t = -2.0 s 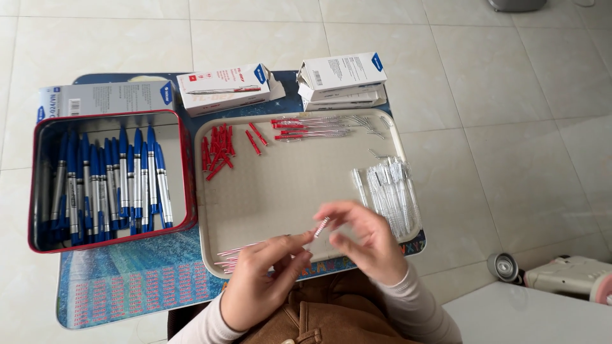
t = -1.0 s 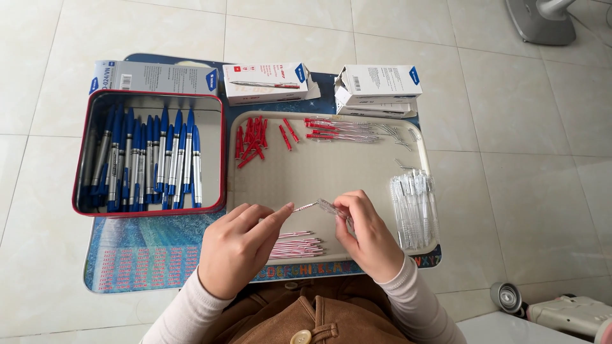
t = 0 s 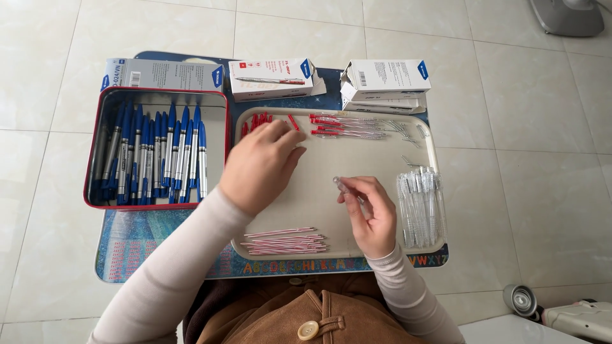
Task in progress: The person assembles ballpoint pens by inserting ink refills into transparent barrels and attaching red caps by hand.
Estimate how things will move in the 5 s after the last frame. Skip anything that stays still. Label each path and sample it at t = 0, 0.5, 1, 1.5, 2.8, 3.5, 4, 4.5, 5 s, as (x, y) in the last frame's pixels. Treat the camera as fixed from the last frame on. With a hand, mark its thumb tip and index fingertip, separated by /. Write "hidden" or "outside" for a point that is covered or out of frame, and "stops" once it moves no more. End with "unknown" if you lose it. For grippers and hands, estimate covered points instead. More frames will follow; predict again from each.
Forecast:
transparent pen barrel: (350, 192) (343, 185) (345, 182) (338, 185) (350, 182) (348, 183) (345, 181) (344, 183) (340, 182)
red pen cap: (297, 144) (308, 156) (319, 167) (317, 174) (309, 134) (310, 155) (319, 152) (319, 163) (322, 164)
left hand: (298, 150)/(300, 141) (288, 153)/(287, 149) (306, 161)/(314, 162) (306, 166)/(311, 166) (304, 162)/(302, 162) (297, 156)/(301, 154) (307, 151)/(309, 152) (310, 156)/(315, 157) (311, 153)/(314, 151)

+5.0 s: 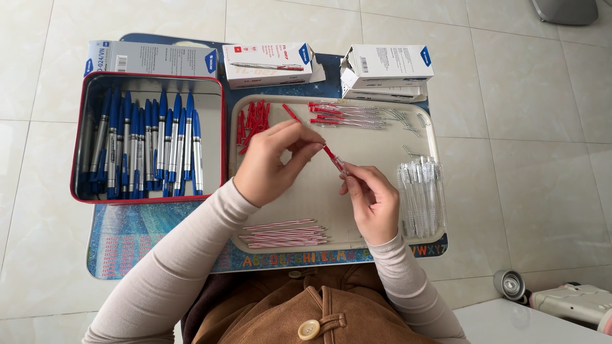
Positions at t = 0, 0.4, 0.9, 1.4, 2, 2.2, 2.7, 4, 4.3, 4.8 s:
transparent pen barrel: (347, 174) (349, 175) (348, 175) (346, 177) (344, 178) (341, 162) (341, 179) (354, 108) hidden hidden
red pen cap: (331, 156) (340, 164) (339, 165) (329, 166) (321, 159) (316, 152) (332, 180) hidden hidden hidden
left hand: (319, 144)/(322, 141) (327, 161)/(332, 157) (326, 157)/(336, 152) (347, 185)/(349, 168) (333, 160)/(341, 171) (331, 151)/(340, 153) (319, 177)/(361, 184) (328, 108)/(336, 105) (320, 117)/(329, 108) (281, 225)/(273, 222)
right hand: (352, 175)/(343, 163) (352, 176)/(353, 163) (352, 178)/(354, 171) (347, 181)/(370, 156) (337, 177)/(338, 166) (341, 173)/(347, 159) (350, 177)/(350, 171) (366, 173)/(367, 165) (369, 174)/(368, 167) (366, 177)/(357, 171)

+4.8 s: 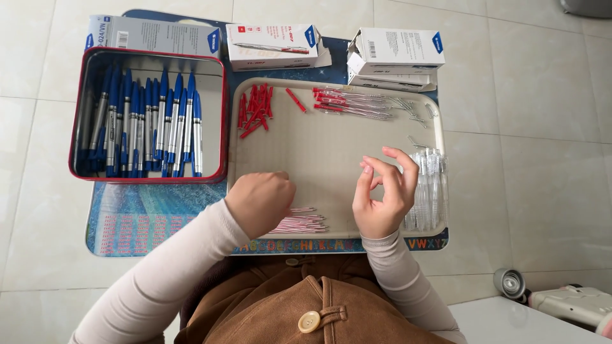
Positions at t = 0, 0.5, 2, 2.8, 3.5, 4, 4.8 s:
red ink refill: hidden (297, 199) (359, 175) (358, 184) (360, 182) (358, 178) (363, 179)
small metal spring: hidden hidden (383, 167) (379, 183) (379, 178) (377, 174) (384, 173)
transparent pen barrel: hidden hidden hidden hidden hidden (399, 180) (420, 157)
left hand: (286, 213)/(277, 209) (288, 199)/(281, 201) (347, 180)/(374, 169) (338, 189)/(358, 189) (350, 185)/(361, 186) stops
right hand: (374, 166)/(365, 160) (442, 145)/(442, 139) (391, 173)/(379, 169) (392, 185)/(379, 180) (424, 174)/(424, 173) (393, 185)/(402, 190) (441, 148)/(432, 151)

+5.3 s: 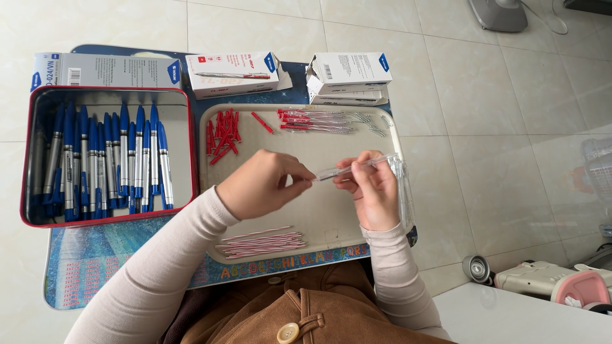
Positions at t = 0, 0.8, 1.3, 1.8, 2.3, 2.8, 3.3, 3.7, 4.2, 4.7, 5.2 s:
transparent pen barrel: (356, 167) (355, 166) (353, 166) (351, 166) (355, 165) (353, 170) (357, 174) (360, 174) (361, 176) (342, 164) (312, 111)
red pen cap: (262, 122) (259, 120) (275, 138) (289, 156) (312, 156) (331, 171) (333, 175) (331, 178) (336, 175) (314, 158) (292, 110)
left hand: (305, 183)/(313, 183) (266, 141)/(273, 129) (276, 159)/(276, 160) (274, 165)/(269, 156) (300, 150)/(298, 150) (317, 175)/(316, 161) (321, 164)/(323, 166) (322, 164)/(325, 169) (321, 172)/(326, 167) (306, 160)/(307, 156) (279, 115)/(285, 104)
right hand: (357, 164)/(360, 163) (353, 165)/(345, 158) (351, 165)/(345, 159) (350, 166)/(344, 161) (353, 164)/(347, 158) (351, 172)/(343, 165) (354, 177)/(342, 169) (349, 175)/(344, 171) (346, 178)/(342, 167) (327, 172)/(337, 146) (332, 172)/(337, 153)

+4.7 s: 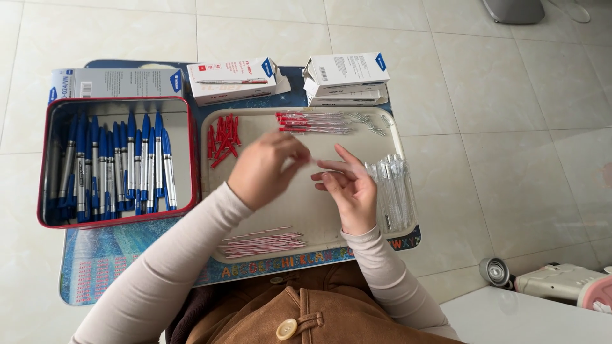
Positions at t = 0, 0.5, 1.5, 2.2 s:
transparent pen barrel: (339, 166) (313, 115) hidden hidden
red pen cap: (312, 161) (292, 114) hidden hidden
left hand: (304, 163)/(304, 158) (280, 120)/(285, 109) (259, 235)/(256, 231) (269, 178)/(264, 178)
right hand: (324, 175)/(334, 148) (330, 174)/(335, 155) (332, 175)/(337, 159) (389, 123)/(389, 120)

